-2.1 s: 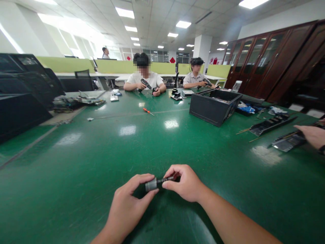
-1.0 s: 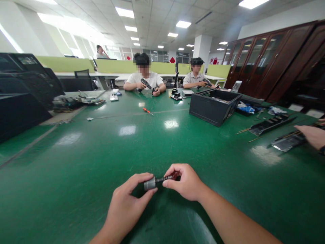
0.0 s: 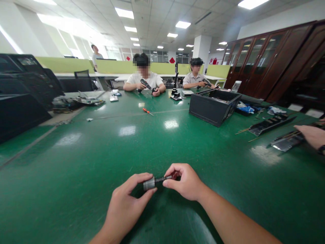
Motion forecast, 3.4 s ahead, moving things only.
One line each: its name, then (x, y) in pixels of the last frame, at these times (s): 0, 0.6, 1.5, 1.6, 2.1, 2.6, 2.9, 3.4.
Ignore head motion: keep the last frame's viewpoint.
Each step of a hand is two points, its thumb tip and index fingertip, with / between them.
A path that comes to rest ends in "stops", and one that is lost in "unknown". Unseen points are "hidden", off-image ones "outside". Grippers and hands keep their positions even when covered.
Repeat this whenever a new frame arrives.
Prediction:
small coil spring: (168, 178) (168, 177) (170, 175) (170, 175) (171, 174) stops
left hand: (153, 187)/(152, 178) (153, 186)/(152, 177) (153, 186)/(151, 176) (153, 186)/(151, 176) (152, 183)/(150, 174) (150, 183)/(149, 175) stops
right hand: (163, 184)/(165, 181) (164, 184)/(166, 180) (165, 181)/(168, 179) (166, 181)/(168, 178) (166, 179)/(168, 177) stops

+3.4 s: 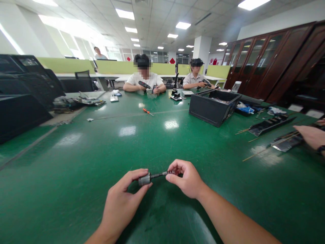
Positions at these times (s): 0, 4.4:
right hand: (166, 178)/(168, 175) (164, 198)/(157, 174)

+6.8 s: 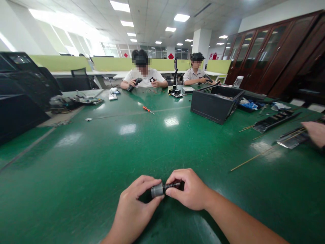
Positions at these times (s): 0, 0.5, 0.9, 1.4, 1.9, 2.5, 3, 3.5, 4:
metal rotor with shaft: (160, 189) (159, 189) (160, 189) (159, 188) (158, 188) (157, 187) (157, 187) stops
small coil spring: (170, 186) (170, 185) (170, 185) (170, 184) (172, 183) (172, 182) (172, 181) stops
left hand: (159, 192)/(163, 184) (158, 191)/(162, 184) (159, 191)/(162, 183) (158, 190)/(161, 183) (158, 190)/(161, 182) (157, 190)/(159, 182) stops
right hand: (167, 192)/(167, 191) (166, 192)/(167, 192) (166, 192)/(167, 191) (167, 190)/(168, 190) (167, 189)/(168, 188) (168, 188)/(168, 187) (168, 188)/(168, 186) (169, 187)/(169, 186) (169, 185)/(169, 185)

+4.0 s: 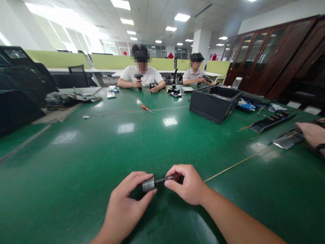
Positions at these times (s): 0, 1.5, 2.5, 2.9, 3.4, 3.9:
metal rotor with shaft: (152, 184) (150, 182) (149, 180) (149, 181) (149, 181) (144, 175)
small coil spring: (170, 178) (172, 176) (173, 175) (174, 174) (174, 173) (177, 170)
left hand: (154, 188)/(154, 178) (152, 186)/(151, 176) (150, 185)/(150, 176) (151, 185)/(151, 176) (150, 184)/(150, 177) (148, 180)/(141, 172)
right hand: (166, 184)/(166, 183) (168, 182)/(168, 181) (167, 180)/(169, 180) (168, 180)/(169, 180) (169, 178)/(170, 178) (172, 174)/(173, 174)

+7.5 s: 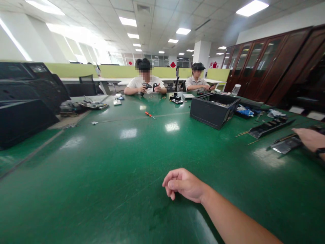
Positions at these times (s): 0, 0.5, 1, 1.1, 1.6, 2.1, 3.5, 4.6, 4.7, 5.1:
metal rotor with shaft: hidden hidden (143, 192) (156, 182) (158, 189) stops
small coil spring: hidden hidden (146, 187) (162, 178) (166, 187) stops
right hand: (166, 186)/(164, 187) (165, 189)/(162, 188) (167, 192)/(161, 175) (170, 186)/(164, 168) (167, 193)/(162, 185) (163, 195)/(162, 190) (163, 195)/(160, 191) (164, 191)/(162, 193) stops

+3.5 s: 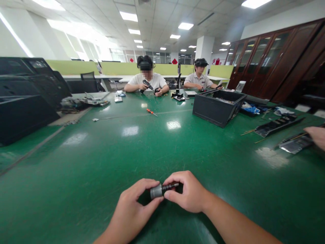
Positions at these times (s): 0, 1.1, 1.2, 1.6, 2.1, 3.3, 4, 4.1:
right hand: (166, 195)/(162, 191) (167, 191)/(165, 193) (167, 191)/(165, 193) (167, 192)/(165, 191) (168, 191)/(165, 189) (169, 189)/(166, 186) stops

